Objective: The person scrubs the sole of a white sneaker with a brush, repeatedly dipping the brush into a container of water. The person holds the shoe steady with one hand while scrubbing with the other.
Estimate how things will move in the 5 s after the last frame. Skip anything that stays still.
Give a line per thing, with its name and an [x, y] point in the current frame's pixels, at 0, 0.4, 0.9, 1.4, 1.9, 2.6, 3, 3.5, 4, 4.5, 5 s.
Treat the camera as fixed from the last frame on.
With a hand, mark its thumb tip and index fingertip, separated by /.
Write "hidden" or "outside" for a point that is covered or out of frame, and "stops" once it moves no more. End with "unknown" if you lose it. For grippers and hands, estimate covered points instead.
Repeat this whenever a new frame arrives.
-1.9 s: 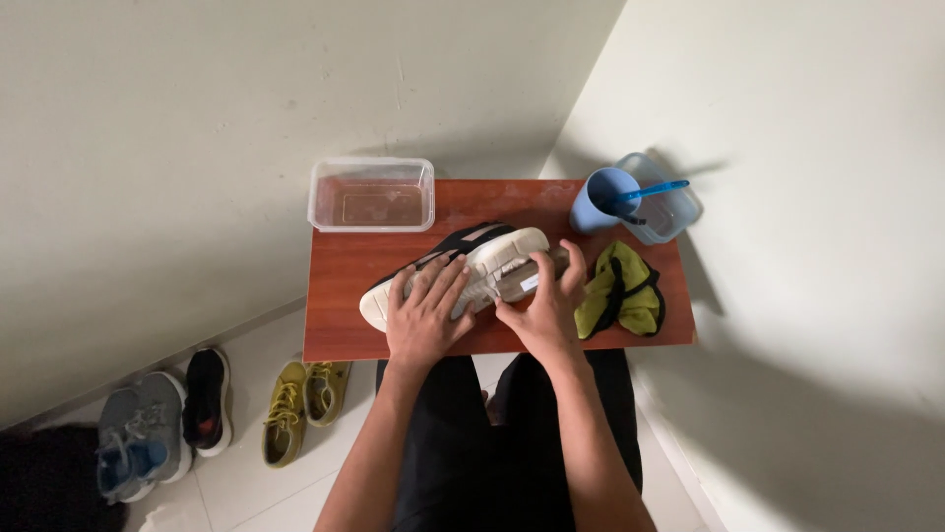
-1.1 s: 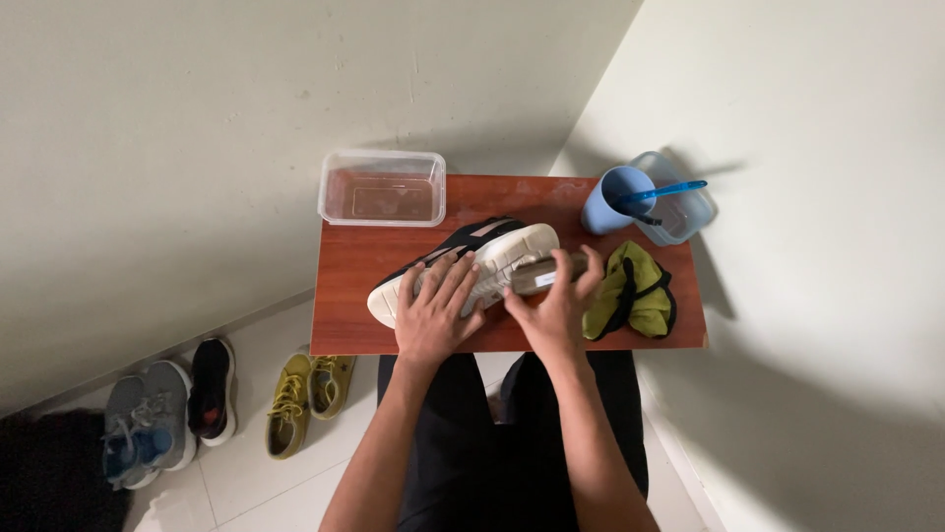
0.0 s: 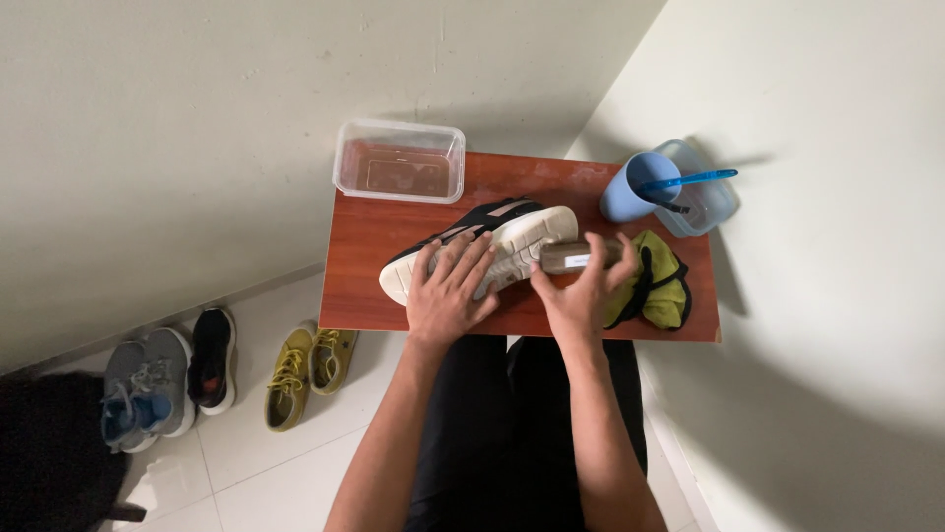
wooden scrub brush: [577, 256] [574, 252] [568, 254] [545, 265] [566, 258] [531, 269] [558, 262] [566, 269] [537, 286] [537, 285] [546, 278]
right hand: [535, 268]/[586, 237] [530, 264]/[582, 234] [527, 268]/[575, 235] [507, 289]/[547, 242] [524, 274]/[575, 238] [495, 298]/[531, 249] [514, 274]/[563, 244] [523, 285]/[570, 253] [499, 304]/[543, 264] [499, 298]/[547, 264] [498, 292]/[557, 259]

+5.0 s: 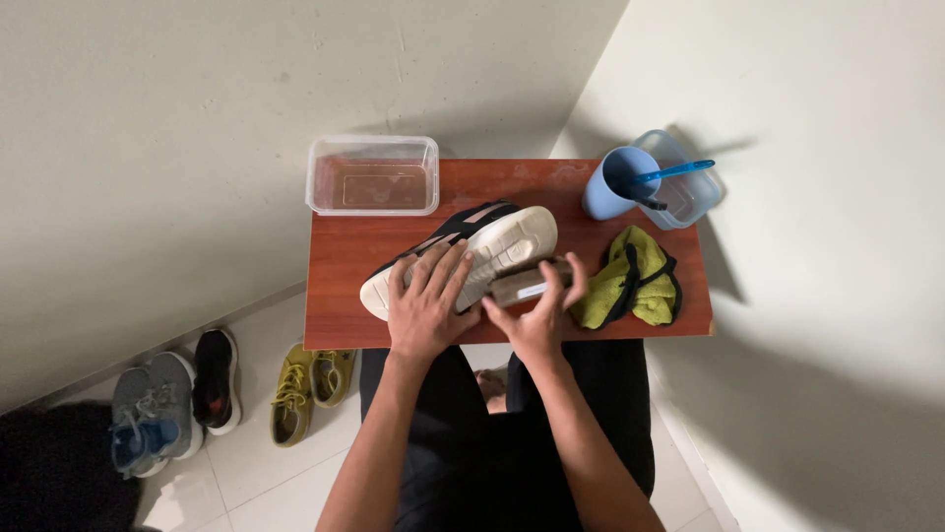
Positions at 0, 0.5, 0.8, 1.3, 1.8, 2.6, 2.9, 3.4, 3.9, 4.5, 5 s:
wooden scrub brush: [530, 284] [502, 296] [522, 285] [503, 299] [534, 281] [523, 283] [529, 280] [499, 293] [514, 286] [493, 297] [524, 284]
left hand: [473, 295]/[473, 253] [467, 293]/[472, 254] [476, 294]/[472, 254] [475, 291]/[467, 248] [464, 288]/[452, 255] [451, 274]/[447, 253] [453, 276]/[450, 258] [449, 277]/[454, 258] stops
right hand: [482, 301]/[540, 263] [465, 318]/[505, 274] [482, 301]/[529, 263] [469, 317]/[506, 276] [489, 295]/[547, 259] [480, 297]/[533, 262] [485, 291]/[543, 259] [462, 312]/[505, 267] [475, 299]/[525, 261] [456, 319]/[494, 273] [479, 297]/[534, 264]

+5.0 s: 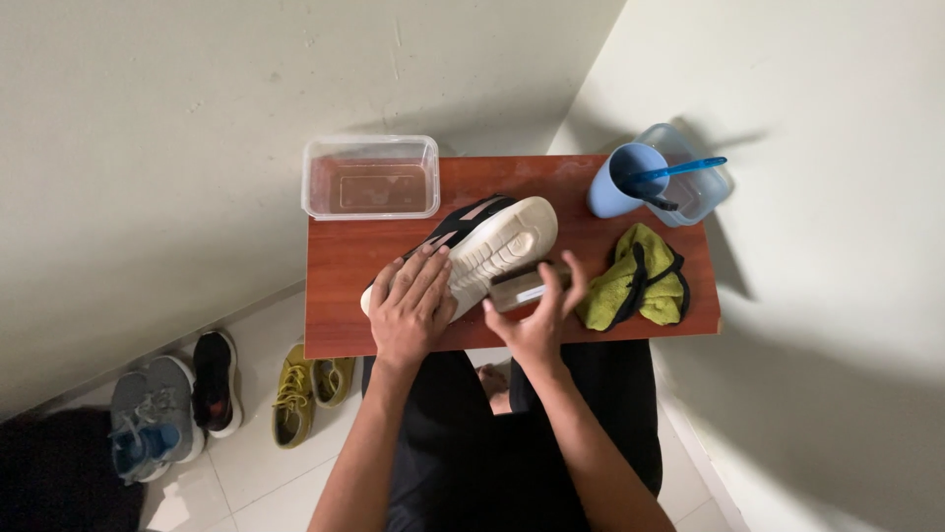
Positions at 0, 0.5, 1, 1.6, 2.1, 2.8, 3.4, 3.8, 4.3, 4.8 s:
wooden scrub brush: [529, 287] [507, 293] [505, 289] [493, 299] [523, 286] [524, 286] [497, 298] [495, 297] [522, 284] [509, 291]
right hand: [482, 301]/[539, 266] [471, 316]/[512, 272] [464, 314]/[515, 266] [455, 321]/[495, 275] [478, 300]/[534, 264] [478, 300]/[537, 265] [459, 320]/[499, 275] [455, 321]/[499, 274] [477, 299]/[535, 262] [471, 312]/[510, 272]

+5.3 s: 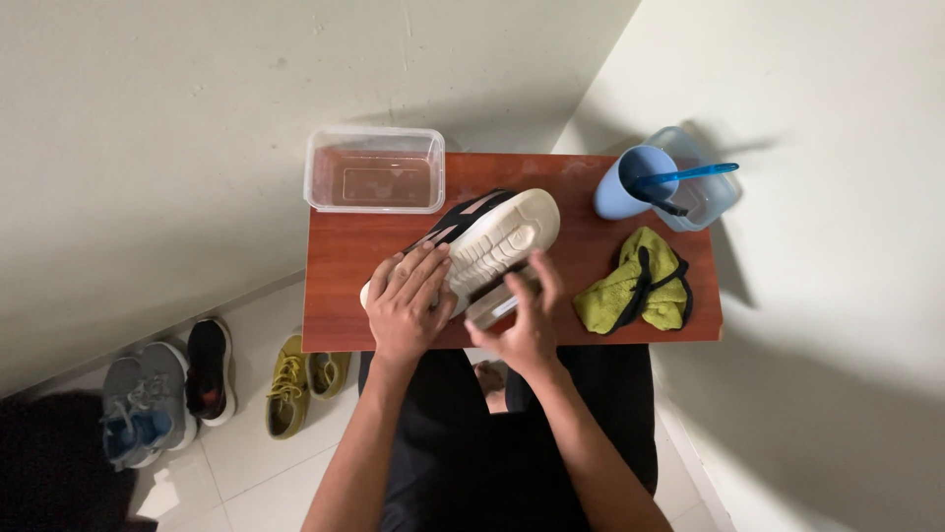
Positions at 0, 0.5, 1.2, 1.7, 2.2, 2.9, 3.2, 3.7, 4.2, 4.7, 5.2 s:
wooden scrub brush: [502, 297] [520, 287] [494, 299] [497, 271] [520, 249] [525, 250] [509, 264] [529, 252] [526, 254] [503, 267] [506, 268]
right hand: [463, 317]/[504, 272] [478, 303]/[530, 264] [458, 317]/[497, 270] [457, 295]/[502, 247] [478, 275]/[524, 232] [479, 277]/[562, 239] [470, 291]/[525, 245] [486, 275]/[540, 229] [482, 276]/[531, 233] [467, 299]/[505, 246] [471, 300]/[508, 246]

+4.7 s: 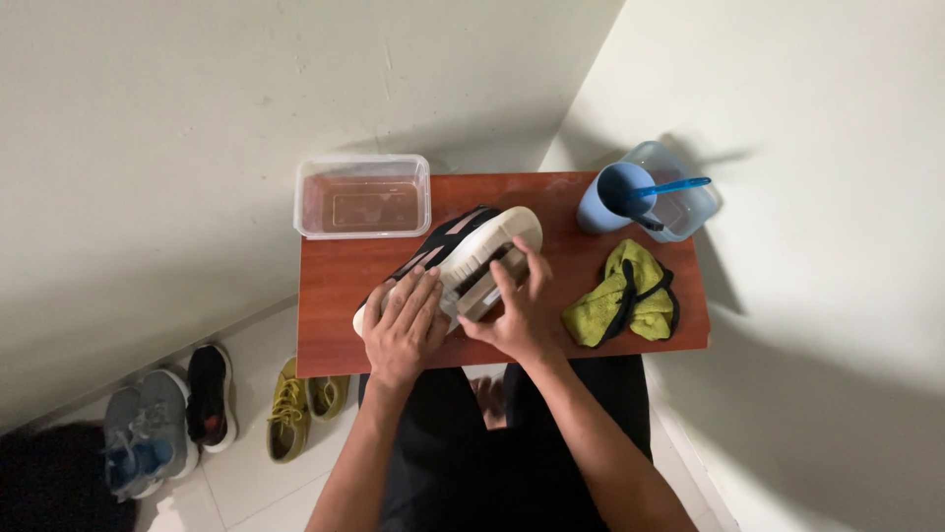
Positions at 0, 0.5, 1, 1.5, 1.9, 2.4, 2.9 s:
wooden scrub brush: [490, 284] [493, 285] [511, 272] [489, 287] [491, 287] [496, 281] [485, 290]
right hand: [457, 316]/[491, 264] [461, 317]/[494, 263] [471, 295]/[518, 250] [459, 319]/[488, 267] [463, 320]/[492, 264] [464, 311]/[500, 257] [455, 322]/[494, 268]

